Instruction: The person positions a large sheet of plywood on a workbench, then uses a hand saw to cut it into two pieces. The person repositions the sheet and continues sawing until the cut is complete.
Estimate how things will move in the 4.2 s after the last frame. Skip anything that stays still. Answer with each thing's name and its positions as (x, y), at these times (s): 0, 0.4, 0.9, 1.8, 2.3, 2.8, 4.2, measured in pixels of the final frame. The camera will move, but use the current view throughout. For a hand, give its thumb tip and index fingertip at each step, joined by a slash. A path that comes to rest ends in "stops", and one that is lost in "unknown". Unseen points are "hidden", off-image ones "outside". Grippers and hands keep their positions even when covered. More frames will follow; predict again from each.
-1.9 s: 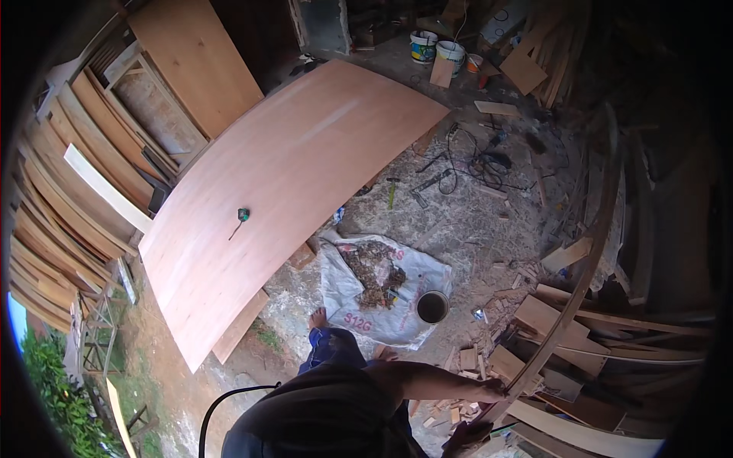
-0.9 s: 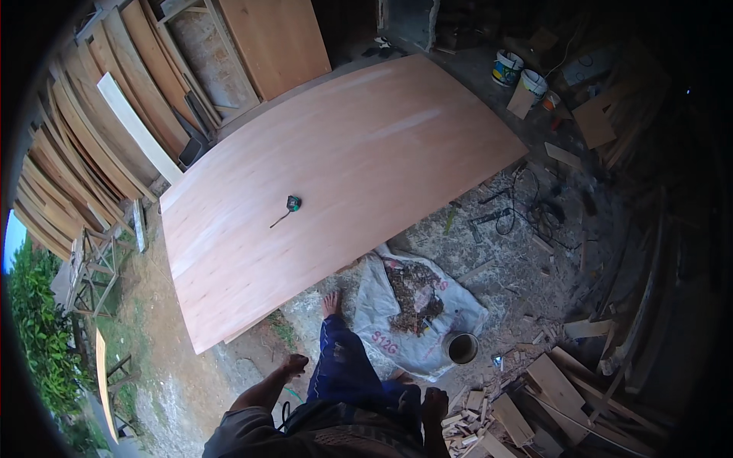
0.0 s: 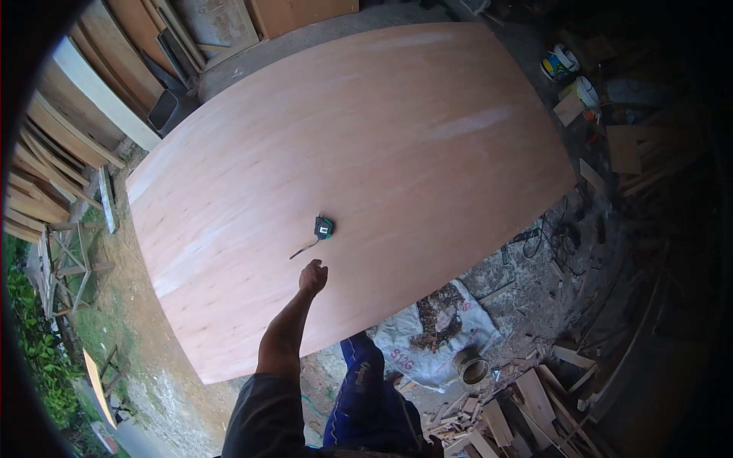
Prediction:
green tape measure: (324, 228) (324, 227) (377, 298) (409, 352) stops
left hand: (323, 268)/(317, 261) (330, 248)/(321, 219) (374, 311)/(380, 287) (347, 403)/(356, 385) (367, 393)/(371, 381) (389, 394)/(384, 388) (335, 376)/(330, 380)
right hand: (422, 435)/(424, 431) (422, 416)/(422, 413) (410, 386)/(414, 381) (406, 348)/(409, 348) (394, 382)/(395, 380) (424, 416)/(427, 414) (408, 443)/(405, 444)

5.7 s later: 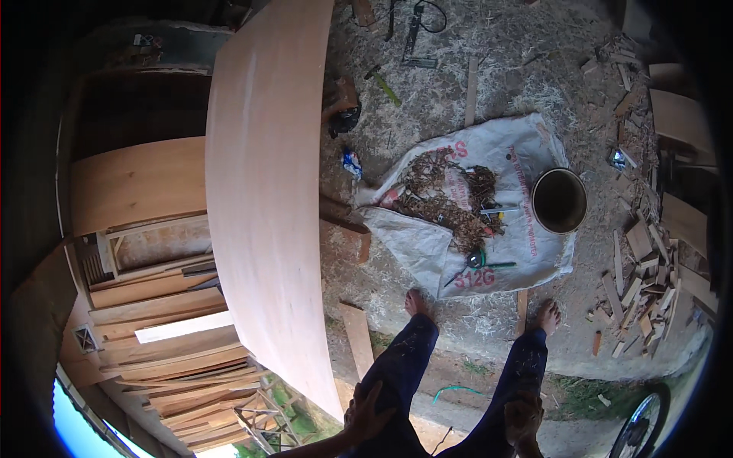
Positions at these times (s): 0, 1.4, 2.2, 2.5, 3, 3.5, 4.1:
large plywood sheet: (263, 195) (263, 195) (296, 164) (279, 167) (236, 200) (236, 233) (223, 267)
hand saw: hidden hidden hidden hidden (374, 55) (229, 90) (228, 226)
left hand: (395, 411)/(379, 382) (260, 200)/(252, 201) (254, 168)/(244, 176) (257, 167)/(246, 177) (271, 188)/(263, 191) (361, 323)/(379, 321) (370, 327)/(379, 322)
right hand: (509, 408)/(511, 410) (393, 131)/(382, 128) (372, 115)/(357, 114) (380, 102)/(364, 103) (402, 77)/(385, 72) (262, 116)/(253, 113) (250, 231)/(239, 237)

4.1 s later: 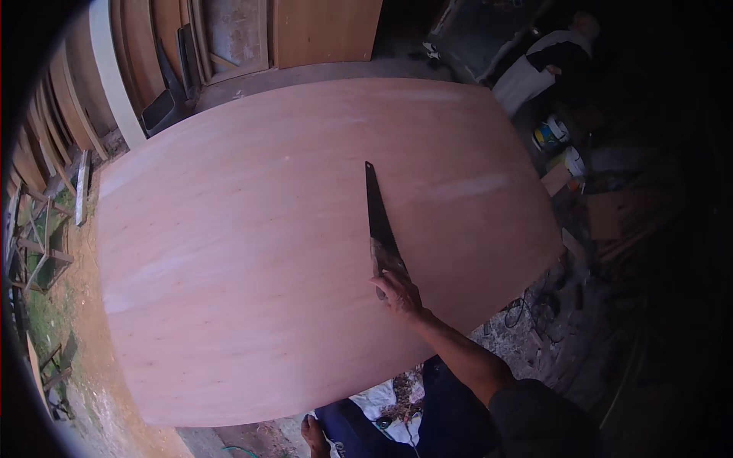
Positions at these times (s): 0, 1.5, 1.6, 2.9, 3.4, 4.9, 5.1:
large plywood sheet: (332, 229) (332, 229) (332, 229) (319, 182) (308, 171) (352, 232) (353, 235)
hand saw: (381, 235) (431, 366) (445, 369) hidden hidden hidden hidden
left hand: (313, 416)/(316, 414) (273, 431)/(270, 429) (273, 427)/(269, 425) (122, 390)/(150, 395) (101, 393)/(126, 399) (239, 441)/(253, 441) (233, 450)/(250, 453)
right hand: (391, 292)/(382, 277) (443, 402)/(448, 390) (451, 407)/(459, 395) (506, 307)/(531, 292) (515, 296)/(534, 279) (402, 388)/(411, 383) (394, 396)/(405, 391)

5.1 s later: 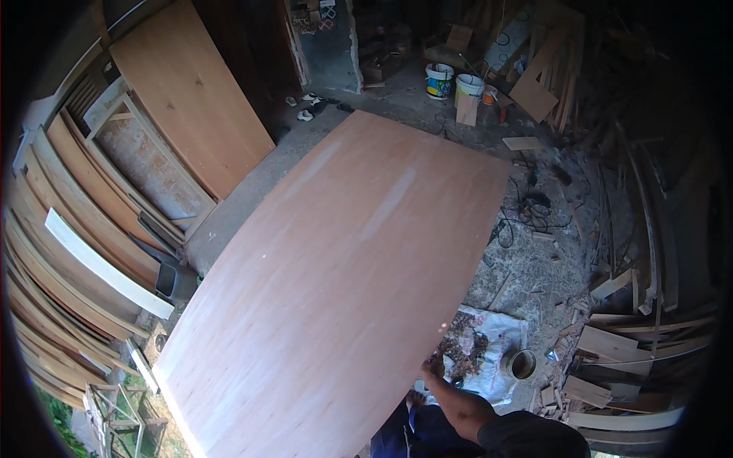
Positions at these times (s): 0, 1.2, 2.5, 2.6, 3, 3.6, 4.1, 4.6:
large plywood sheet: (329, 275) (324, 316) (296, 343) stops
hand saw: hidden (484, 351) hidden hidden hidden outside outside outside
left hand: (340, 457)/(355, 454) (370, 447)/(377, 442) outside outside outside outside outside unknown
right hand: (422, 351)/(430, 344) (493, 362)/(498, 349) (485, 397)/(477, 389) (485, 402)/(476, 394) (470, 421)/(463, 411) outside outside outside

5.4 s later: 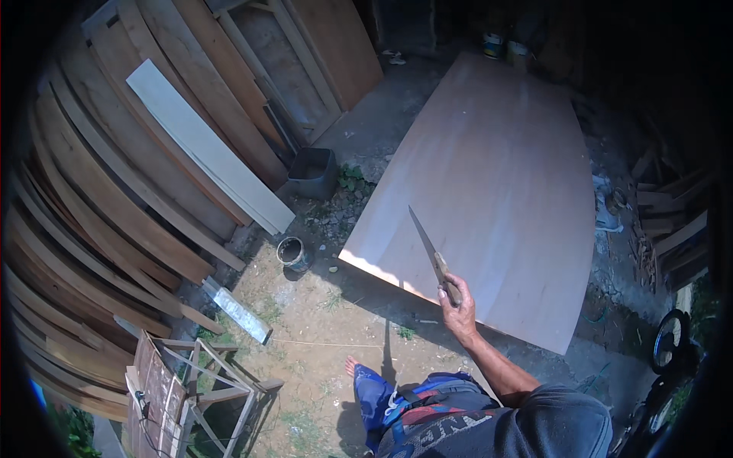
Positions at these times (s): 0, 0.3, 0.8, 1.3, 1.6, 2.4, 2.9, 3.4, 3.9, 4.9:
large plywood sheet: (504, 183) (504, 183) (504, 183) (504, 183) (504, 183) (504, 183) (504, 183) (504, 183) (503, 151) (528, 148)
hand saw: (435, 259) (427, 243) (417, 192) (409, 169) (405, 151) (449, 110) (472, 107) (474, 109) (470, 110) (443, 74)
left hand: (359, 432)/(363, 434) (310, 375)/(314, 378) (259, 310)/(261, 314) (251, 260)/(253, 267) (259, 214)/(260, 222) (308, 159)/(312, 162) (376, 100)/(376, 105) (418, 93)/(430, 88) (437, 101)/(448, 98) (455, 66)/(461, 69)
right hand: (440, 293)/(447, 277) (421, 273)/(436, 256) (397, 235)/(394, 215) (387, 203)/(385, 191) (380, 177)/(382, 165) (428, 127)/(428, 119) (449, 130)/(450, 125) (440, 131)/(448, 130) (442, 131)/(451, 124) (433, 103)/(440, 100)

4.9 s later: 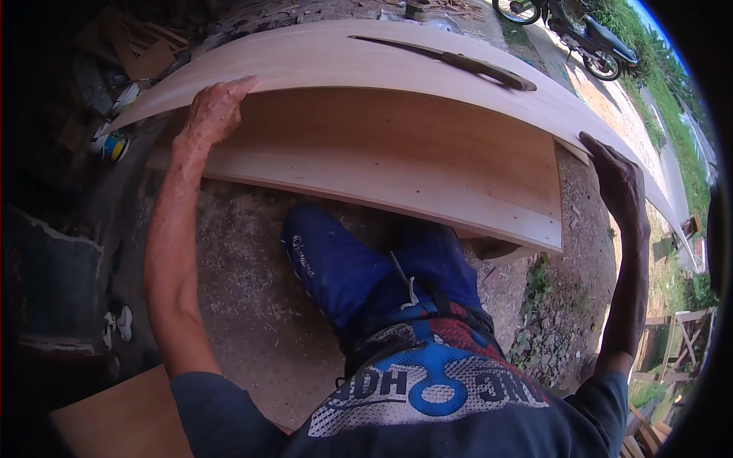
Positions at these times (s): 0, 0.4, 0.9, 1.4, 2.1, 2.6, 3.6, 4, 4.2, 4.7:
large plywood sheet: (418, 57) (416, 72) (513, 82) (427, 75) (331, 70) (330, 50) (340, 66) (339, 70) (344, 70) (404, 76)
left hand: (230, 97)/(255, 78) (219, 81)/(245, 67) (229, 61)/(256, 47) (229, 106)/(249, 92) (232, 116)/(246, 105) (267, 77)/(269, 78) (289, 177)/(296, 154) (289, 186)/(294, 163) (302, 179)/(306, 157) (292, 189)/(303, 162)
right hand: (596, 157)/(583, 136) (594, 143)/(587, 125) (612, 127)/(611, 111) (586, 170)/(577, 152) (585, 177)/(575, 156) (611, 152)/(612, 139) (531, 234)/(520, 217) (527, 246)/(514, 231) (534, 239)/(523, 223) (521, 246)/(522, 234)

